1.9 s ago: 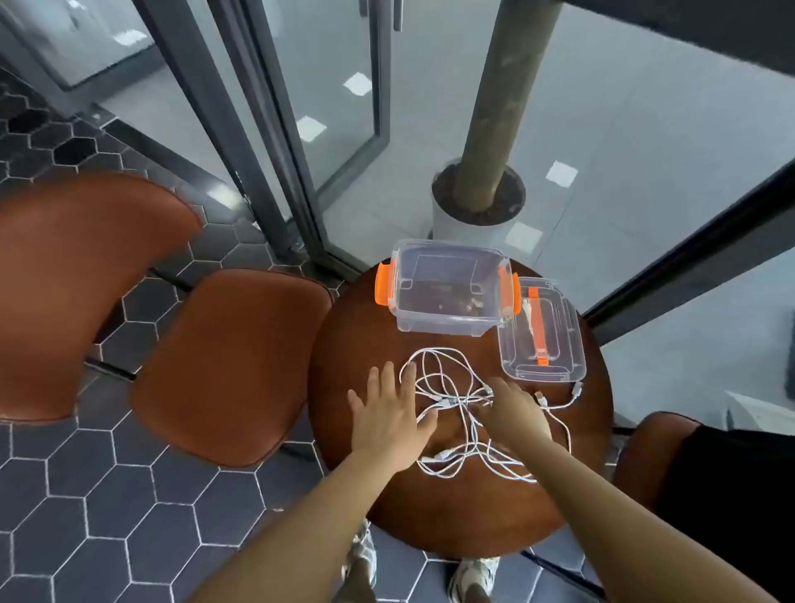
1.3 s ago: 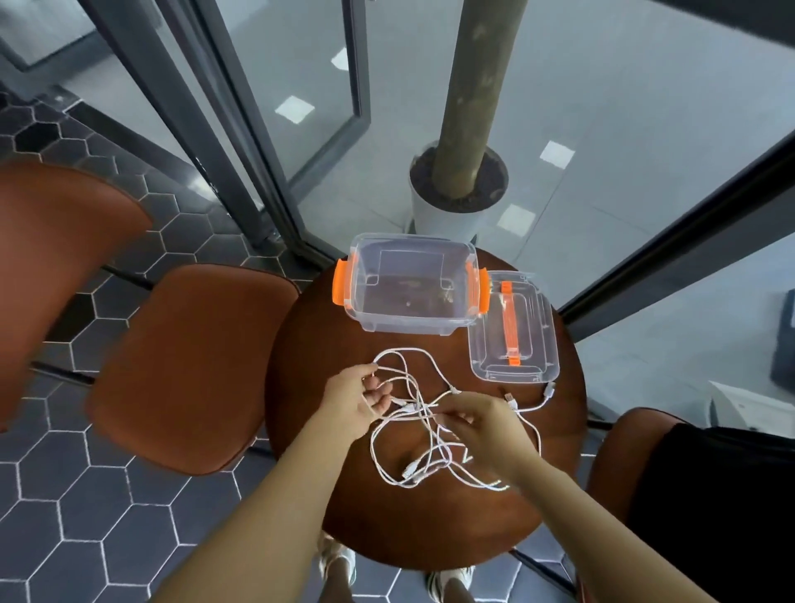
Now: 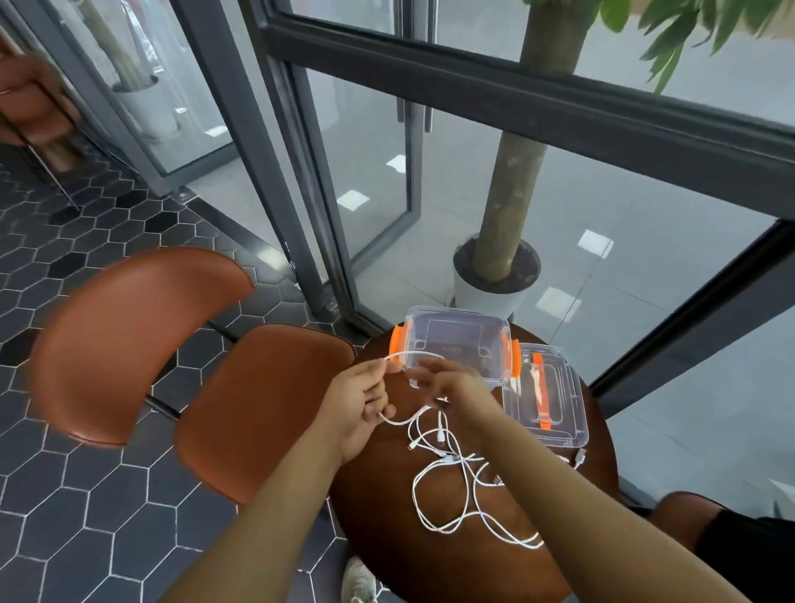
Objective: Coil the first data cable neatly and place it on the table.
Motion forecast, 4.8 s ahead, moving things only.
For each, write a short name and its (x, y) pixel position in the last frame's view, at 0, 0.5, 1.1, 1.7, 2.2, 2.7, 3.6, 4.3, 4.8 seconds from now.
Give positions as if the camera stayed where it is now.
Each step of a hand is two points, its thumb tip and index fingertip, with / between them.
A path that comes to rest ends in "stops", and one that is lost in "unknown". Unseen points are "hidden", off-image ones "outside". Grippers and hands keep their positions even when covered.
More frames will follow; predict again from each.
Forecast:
white data cable: (420, 408) (465, 418) (423, 433) (438, 417) (391, 412) (403, 422) (383, 391) (405, 412) (397, 390)
left hand: (381, 370)/(400, 375) (415, 406)/(418, 388) (371, 339)/(406, 349) (418, 386)/(429, 424) (379, 368)/(409, 376) (376, 366)/(398, 379) (374, 354)/(405, 347) (395, 370)/(425, 384) (397, 375)/(418, 387)
right hand: (427, 392)/(413, 369) (467, 360)/(450, 372) (425, 434)/(415, 448) (402, 351)/(418, 375) (397, 406)/(386, 393) (441, 401)/(455, 420) (388, 411)/(389, 398) (448, 388)/(451, 405) (415, 356)/(416, 365)

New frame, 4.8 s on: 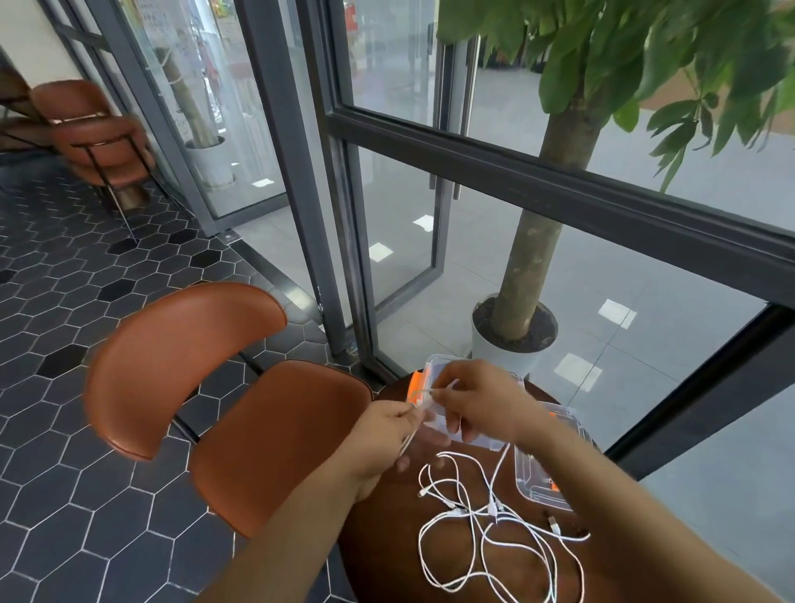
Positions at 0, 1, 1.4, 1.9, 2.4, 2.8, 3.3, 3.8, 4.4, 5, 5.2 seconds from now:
white data cable: (419, 420) (415, 419) (425, 436) (412, 414) (416, 408) (436, 423) (450, 423) (460, 429) (457, 424) (464, 395) (464, 409)
left hand: (419, 408)/(437, 422) (385, 360)/(443, 386) (434, 438)/(453, 447) (414, 393)/(435, 390) (414, 380)/(428, 378) (442, 403)/(445, 399) (432, 405)/(441, 407) (439, 413)/(454, 415) (441, 410)/(458, 414) (439, 392)/(449, 381) (440, 403)/(448, 392)
right hand: (437, 392)/(437, 400) (447, 452)/(445, 467) (456, 389)/(464, 387) (439, 421)/(434, 412) (435, 448)/(425, 446) (443, 422)/(437, 416) (465, 420)/(461, 417) (478, 443)/(453, 433) (465, 416)/(459, 411) (546, 397)/(528, 394) (501, 406)/(505, 398)

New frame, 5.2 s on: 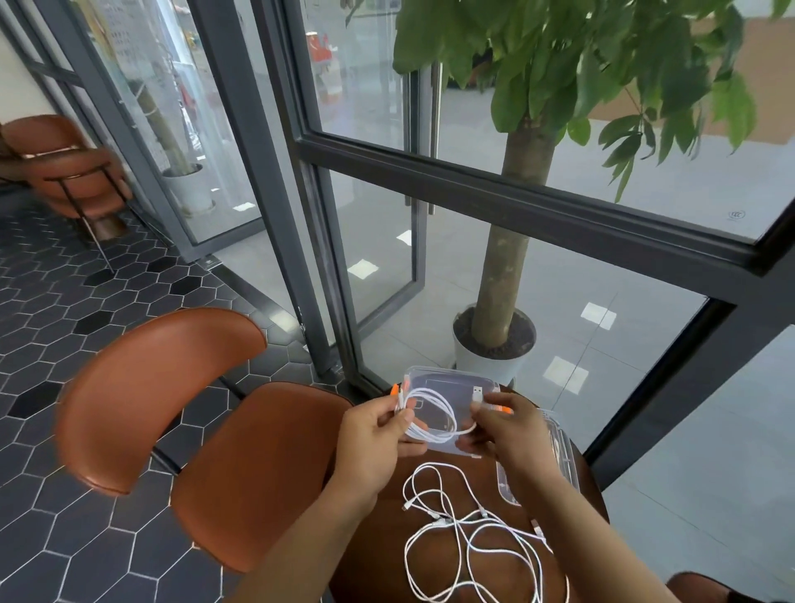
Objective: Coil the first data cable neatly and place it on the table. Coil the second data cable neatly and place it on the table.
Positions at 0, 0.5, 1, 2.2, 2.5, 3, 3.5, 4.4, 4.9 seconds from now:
white data cable: (431, 415) (439, 437) (433, 464) (410, 471) (393, 477) (370, 483) (368, 462) stops
white data cable: (494, 545) (494, 545) (494, 545) (494, 545) (494, 545) (494, 545) (494, 545) (494, 545) (436, 427)
left hand: (407, 411)/(415, 400) (416, 428)/(427, 425) (416, 448)/(423, 465) (398, 465)/(403, 450) (378, 470)/(379, 457) (360, 481)/(362, 471) (357, 458)/(360, 456) (357, 461)/(356, 452) (407, 498)/(408, 491)
right hand: (467, 410)/(471, 402) (448, 443)/(435, 432) (432, 474)/(437, 442) (418, 459)/(412, 460) (401, 469)/(397, 471) (385, 483)/(380, 478) (373, 454)/(375, 458) (391, 463)/(387, 456) (453, 506)/(449, 503)

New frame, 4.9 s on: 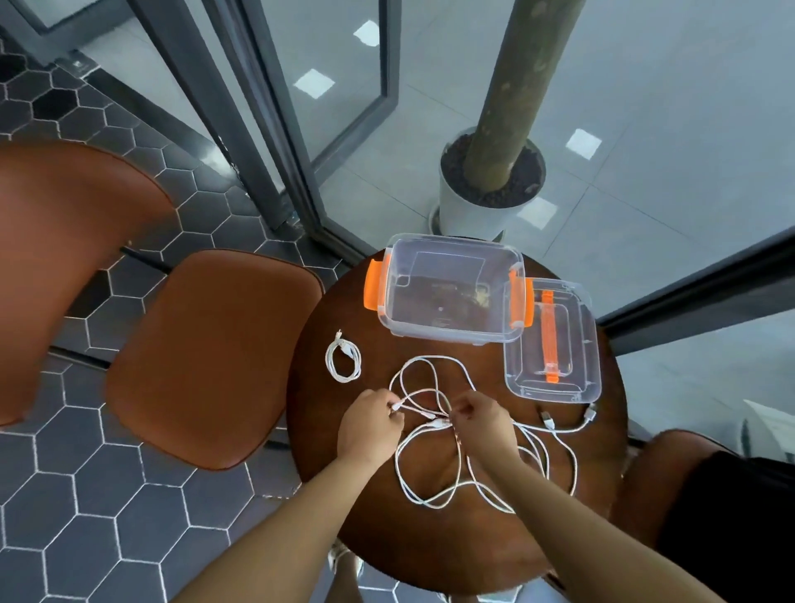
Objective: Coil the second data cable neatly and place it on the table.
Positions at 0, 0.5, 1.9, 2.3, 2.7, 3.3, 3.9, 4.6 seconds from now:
white data cable: (497, 441) (491, 441) (453, 416) (461, 392) (417, 388) (415, 402) (384, 378) (413, 347)
left hand: (397, 406)/(396, 395) (407, 393)/(409, 393) (378, 354)/(408, 376) (431, 395)/(444, 407) (417, 382)/(449, 378) (370, 368)/(405, 417) (380, 376)/(419, 389) (392, 316)/(443, 304)
right hand: (456, 413)/(449, 409) (458, 413)/(460, 398) (472, 438)/(479, 451) (424, 354)/(445, 393) (428, 399)/(455, 398) (463, 427)/(473, 453) (394, 388)/(401, 388) (484, 435)/(484, 439)

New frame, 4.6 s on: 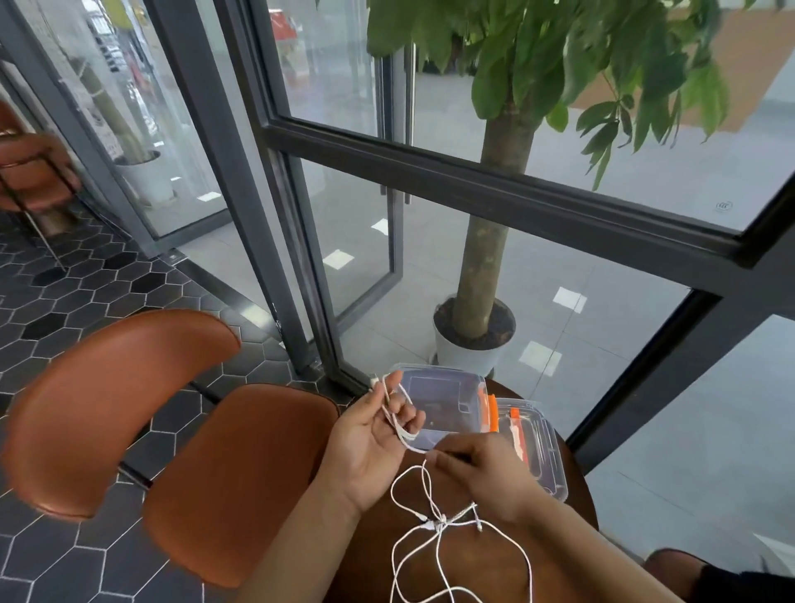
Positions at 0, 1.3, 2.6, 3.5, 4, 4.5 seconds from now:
white data cable: (401, 425) (397, 445) (401, 469) (388, 443) (397, 463) (419, 481)
left hand: (384, 385)/(406, 378) (394, 411)/(420, 412) (420, 445)/(432, 467) (375, 419)/(407, 415) (397, 440)/(407, 434) (406, 465)/(417, 470)
right hand: (431, 448)/(438, 465) (410, 414)/(392, 405) (425, 402)/(439, 421) (412, 468)/(408, 465) (423, 508)/(416, 506) (428, 466)/(408, 473)

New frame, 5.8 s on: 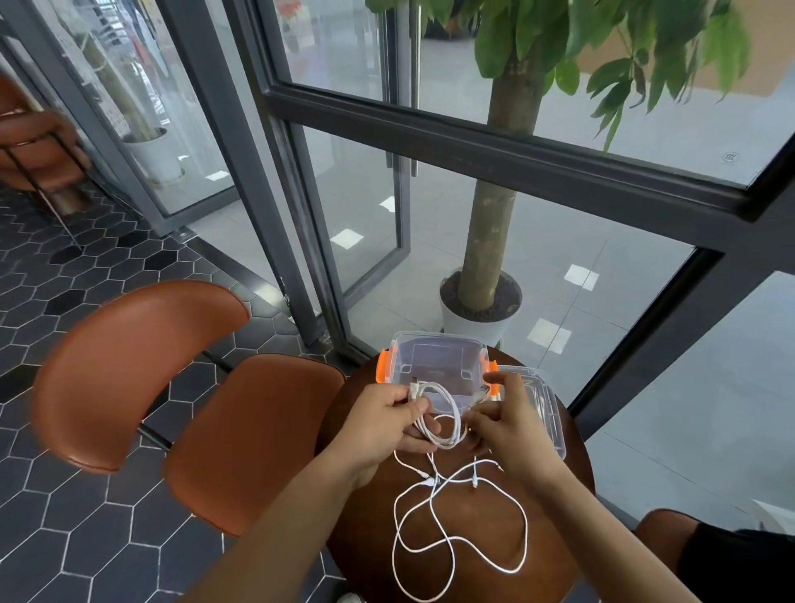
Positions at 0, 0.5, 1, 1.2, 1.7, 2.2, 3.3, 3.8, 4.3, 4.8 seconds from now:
white data cable: (437, 414) (443, 419) (435, 419) (437, 418) (431, 395) (445, 408) (426, 439) (410, 440) (388, 444) (362, 459)
left hand: (421, 402)/(433, 411) (428, 405)/(439, 416) (423, 403)/(429, 416) (425, 402)/(430, 416) (411, 387)/(420, 392) (429, 394)/(440, 399) (419, 417)/(426, 431) (394, 436)/(393, 420) (374, 436)/(376, 424) (348, 460)/(353, 449)
right hand: (467, 413)/(481, 377) (457, 435)/(442, 438) (437, 431)/(437, 398) (440, 411)/(439, 395) (492, 385)/(484, 373) (456, 404)/(448, 401) (431, 420)/(438, 412) (417, 422)/(417, 423) (397, 432)/(397, 431) (371, 448)/(368, 450)

